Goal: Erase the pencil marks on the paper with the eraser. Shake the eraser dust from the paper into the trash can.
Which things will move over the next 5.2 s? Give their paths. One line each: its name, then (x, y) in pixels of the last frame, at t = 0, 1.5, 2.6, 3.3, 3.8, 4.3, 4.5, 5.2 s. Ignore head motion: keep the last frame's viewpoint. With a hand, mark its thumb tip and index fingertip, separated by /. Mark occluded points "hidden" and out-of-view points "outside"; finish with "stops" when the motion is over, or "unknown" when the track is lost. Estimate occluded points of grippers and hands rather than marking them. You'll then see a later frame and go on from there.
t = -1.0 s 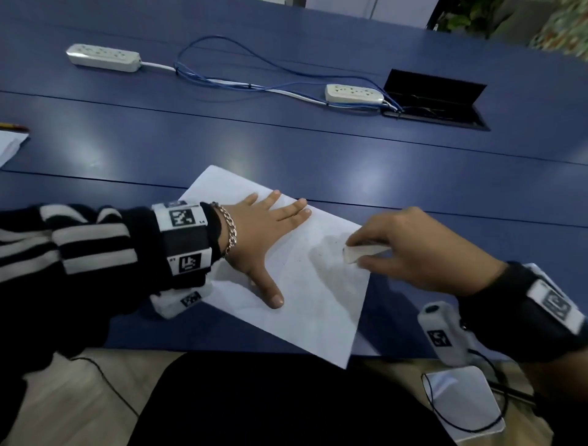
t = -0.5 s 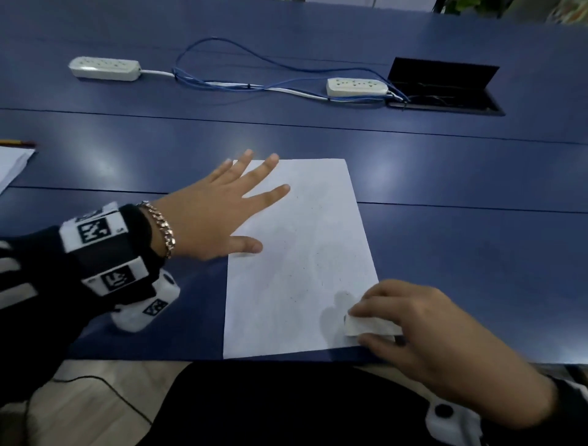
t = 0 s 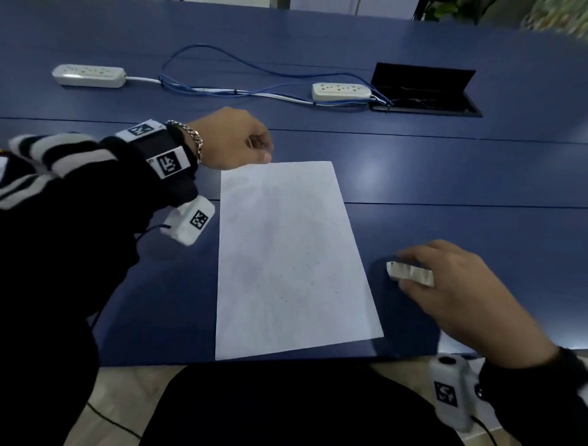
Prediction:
white paper sheet: (287, 253) (293, 279) outside (455, 390) (482, 379) (483, 385) stops
left hand: (268, 155)/(268, 149) (266, 181)/(262, 179) (397, 422)/(419, 410) (432, 370)/(433, 378) (461, 372)/(452, 368) (448, 368)/(464, 380) (449, 369)/(467, 379) (450, 367)/(470, 378)
right hand: (400, 281)/(392, 264) (356, 375)/(342, 360) outside (505, 403)/(506, 397) (501, 381)/(494, 373) (492, 424)/(485, 394) (469, 413)/(464, 387) (452, 382)/(455, 356)

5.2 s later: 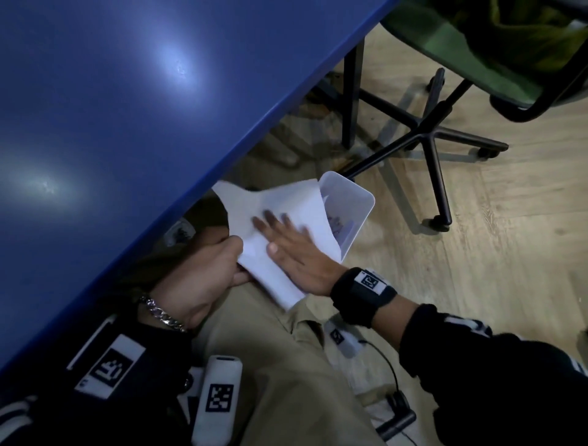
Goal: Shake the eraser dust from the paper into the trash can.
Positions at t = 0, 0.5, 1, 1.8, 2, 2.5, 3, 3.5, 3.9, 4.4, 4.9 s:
white paper sheet: (280, 230) (265, 251) (265, 248) (259, 253) (263, 240) (255, 246) (260, 245) (269, 238) (262, 257) (299, 287) (320, 261)
left hand: (237, 250)/(261, 243) (221, 217)/(210, 215) (230, 231)/(233, 251) (221, 231)/(223, 239) (209, 229)/(222, 225) (229, 249)/(240, 234) (224, 242)/(233, 223) (210, 235)/(212, 231) (214, 233)/(216, 236) (247, 258)/(248, 262) outside/(270, 346)
right hand: (271, 248)/(262, 218) (325, 228)/(315, 220) (259, 238)/(263, 181) (316, 236)/(317, 218) (322, 238)/(314, 235) (270, 234)/(264, 191) (327, 218)/(325, 217) (348, 217)/(345, 201) (353, 224)/(365, 203) (324, 214)/(312, 192) (400, 235)/(382, 230)

